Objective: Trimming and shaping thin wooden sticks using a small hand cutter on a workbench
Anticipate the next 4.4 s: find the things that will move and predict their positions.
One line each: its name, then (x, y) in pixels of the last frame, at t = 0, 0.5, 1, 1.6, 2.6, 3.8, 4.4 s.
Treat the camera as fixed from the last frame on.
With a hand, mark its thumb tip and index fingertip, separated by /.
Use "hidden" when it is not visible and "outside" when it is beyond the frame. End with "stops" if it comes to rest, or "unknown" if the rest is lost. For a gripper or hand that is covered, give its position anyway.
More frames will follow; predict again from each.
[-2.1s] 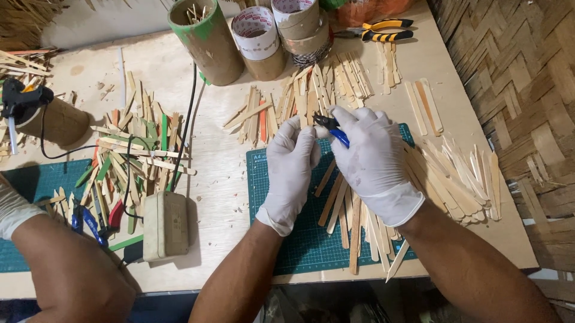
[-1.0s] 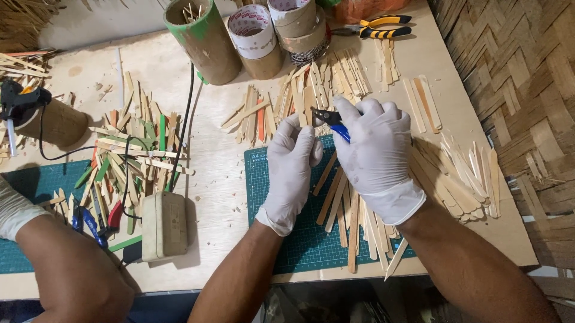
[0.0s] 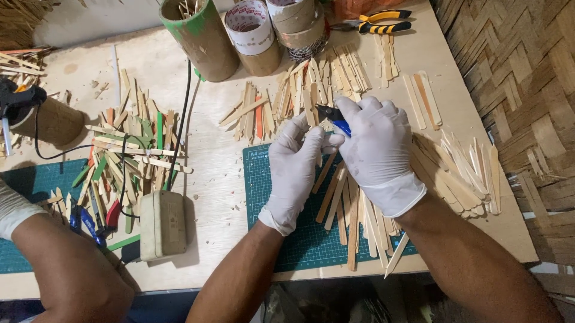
blue-handled flush cutter: (336, 118) (332, 114) (335, 115) (357, 105) (361, 105) (348, 122) (353, 123)
notched wooden craft stick: (312, 105) (308, 107) (312, 107) (316, 108) (326, 114) (317, 125) (321, 128)
left hand: (322, 127)/(323, 112) (323, 128)/(319, 110) (325, 128)/(326, 116) (315, 124)/(313, 110) (328, 130)/(326, 114) (325, 132)/(325, 121) (324, 134)/(333, 134)
right hand: (335, 131)/(340, 101) (338, 127)/(351, 113) (331, 115)/(351, 115) (327, 112)/(331, 113) (324, 99)/(329, 94) (315, 116)/(316, 107) (320, 115)/(320, 112)

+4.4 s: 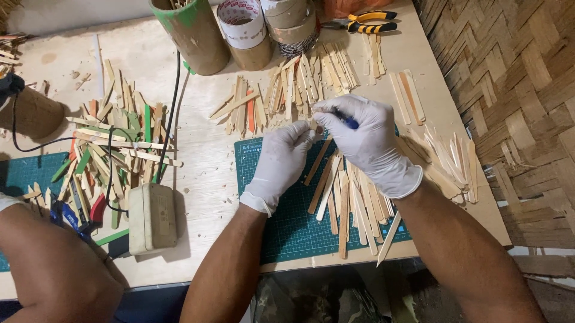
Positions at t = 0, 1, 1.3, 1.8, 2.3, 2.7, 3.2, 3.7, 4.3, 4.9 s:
blue-handled flush cutter: (345, 118) (384, 83) (385, 82) (380, 80) (377, 80) (379, 79) (394, 72) (393, 74) (389, 77) (331, 108)
notched wooden craft stick: (314, 123) (333, 106) (333, 107) (333, 107) (337, 112) (333, 108) (337, 111) (335, 111) (332, 113) (293, 76)
left hand: (316, 129)/(325, 129) (317, 134)/(323, 116) (320, 132)/(326, 116) (320, 126)/(331, 131) (326, 131)/(333, 140) (319, 124)/(328, 126) (319, 129)/(328, 122) (321, 130)/(327, 123) (322, 133)/(328, 130) (289, 109)/(293, 105)
right hand: (314, 110)/(314, 107) (342, 85)/(352, 82) (342, 85)/(351, 82) (333, 91)/(340, 83) (337, 94)/(341, 97) (334, 93)/(341, 91) (349, 85)/(358, 83) (350, 84)/(358, 81) (346, 86)/(353, 85) (305, 115)/(311, 122)

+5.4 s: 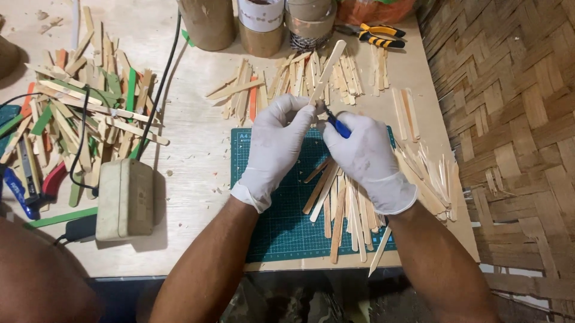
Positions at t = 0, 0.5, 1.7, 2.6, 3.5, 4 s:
notched wooden craft stick: (327, 73) (329, 78) (326, 75) (328, 82) (328, 83) (334, 99)
left hand: (316, 107)/(319, 103) (316, 114)/(322, 111) (316, 113)/(323, 111) (318, 116)/(322, 114) (318, 117)/(321, 116) (315, 126)/(319, 122)
right hand: (320, 120)/(336, 140) (327, 126)/(332, 139) (317, 140)/(330, 129) (323, 123)/(335, 132) (333, 128)/(337, 121) (343, 130)/(344, 119)

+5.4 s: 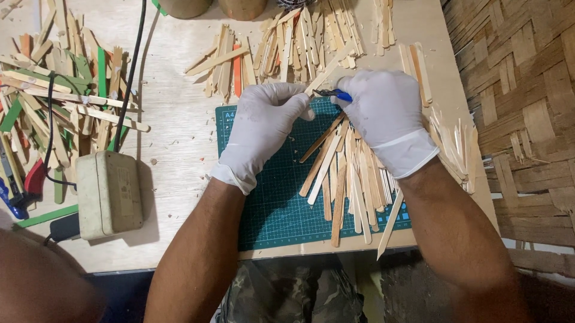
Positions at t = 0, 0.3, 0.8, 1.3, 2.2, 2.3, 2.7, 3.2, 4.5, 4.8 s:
blue-handled flush cutter: (336, 93) (334, 97) (331, 95) (333, 96) (404, 45) (405, 46) (406, 47) (430, 37) (441, 30) (427, 36)
notched wooden craft stick: (329, 69) (330, 71) (331, 70) (334, 71) (338, 78) (340, 78) (344, 79) (350, 73) (358, 75) (357, 72)
left hand: (309, 100)/(316, 91) (308, 101)/(315, 95) (306, 104)/(313, 98) (308, 101)/(316, 94) (315, 105)/(319, 103) (319, 104)/(324, 102) (327, 95)/(336, 88) (303, 84)/(306, 80) (359, 86)/(351, 61) (348, 86)/(343, 73)
right hand: (339, 100)/(342, 92) (324, 106)/(347, 100) (336, 95)/(345, 96) (336, 97)/(344, 94) (355, 53)/(359, 59) (358, 56)/(361, 61) (360, 57)/(364, 62) (379, 36)/(386, 44) (389, 36)/(394, 42) (377, 40)/(380, 45)

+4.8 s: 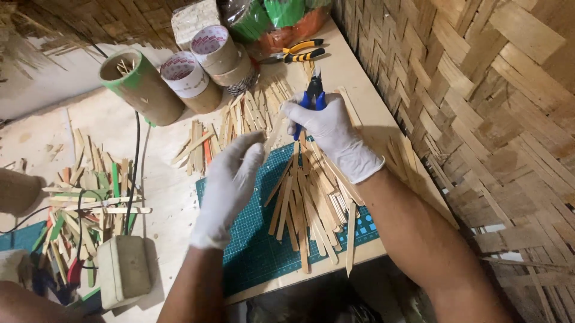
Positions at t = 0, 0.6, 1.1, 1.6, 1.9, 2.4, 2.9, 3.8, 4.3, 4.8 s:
blue-handled flush cutter: (314, 92) (307, 105) (312, 109) (300, 110) (272, 140) (286, 123) (292, 124) (274, 145) stops
notched wooden craft stick: (275, 130) (272, 133) (283, 142) (249, 130) (219, 131) (235, 131) (268, 151) (254, 145) stops
left hand: (261, 145)/(263, 135) (272, 152)/(279, 152) (275, 163)/(284, 158) (257, 140)/(261, 135) (229, 134)/(235, 127) (233, 137)/(228, 126) (259, 156)/(267, 145) (247, 149)/(249, 150) (252, 150)/(253, 149) (253, 153)/(257, 149)
right hand: (279, 106)/(285, 108) (278, 118)/(280, 116) (287, 129)/(288, 121) (266, 131)/(272, 122) (242, 160)/(251, 149) (260, 144)/(268, 141) (281, 160)/(284, 154) (255, 142)/(253, 137) (262, 135)/(255, 135) (265, 131)/(255, 137)

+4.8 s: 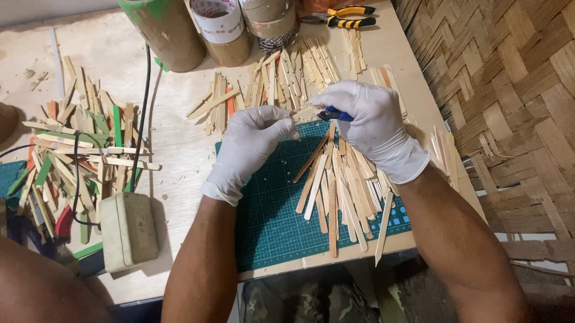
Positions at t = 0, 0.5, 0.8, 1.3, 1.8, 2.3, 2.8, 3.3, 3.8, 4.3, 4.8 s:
blue-handled flush cutter: (335, 114) (332, 119) (340, 108) (328, 97) (313, 118) (314, 121) (313, 123) (312, 122) (311, 122) (306, 121) (307, 119)
notched wooden craft stick: (305, 114) (305, 117) (304, 107) (287, 82) (292, 78) (306, 84) (309, 85) (306, 85) (302, 85) (297, 82) (302, 84)
left hand: (298, 121)/(300, 118) (305, 125)/(299, 120) (294, 119)/(291, 119) (277, 103)/(279, 106) (284, 97)/(287, 103) (295, 105)/(294, 109) (294, 109)/(295, 111) (291, 108)/(294, 111) (290, 106)/(292, 109) (286, 104)/(287, 105) (287, 108)/(290, 110)
right hand: (323, 98)/(313, 103) (322, 97)/(310, 107) (315, 102)/(311, 93) (305, 98)/(306, 99) (299, 119)/(307, 122) (305, 117)/(311, 131) (306, 120)/(311, 134) (308, 122)/(312, 134) (306, 119)/(314, 135) (288, 130)/(307, 139) (298, 126)/(312, 136)

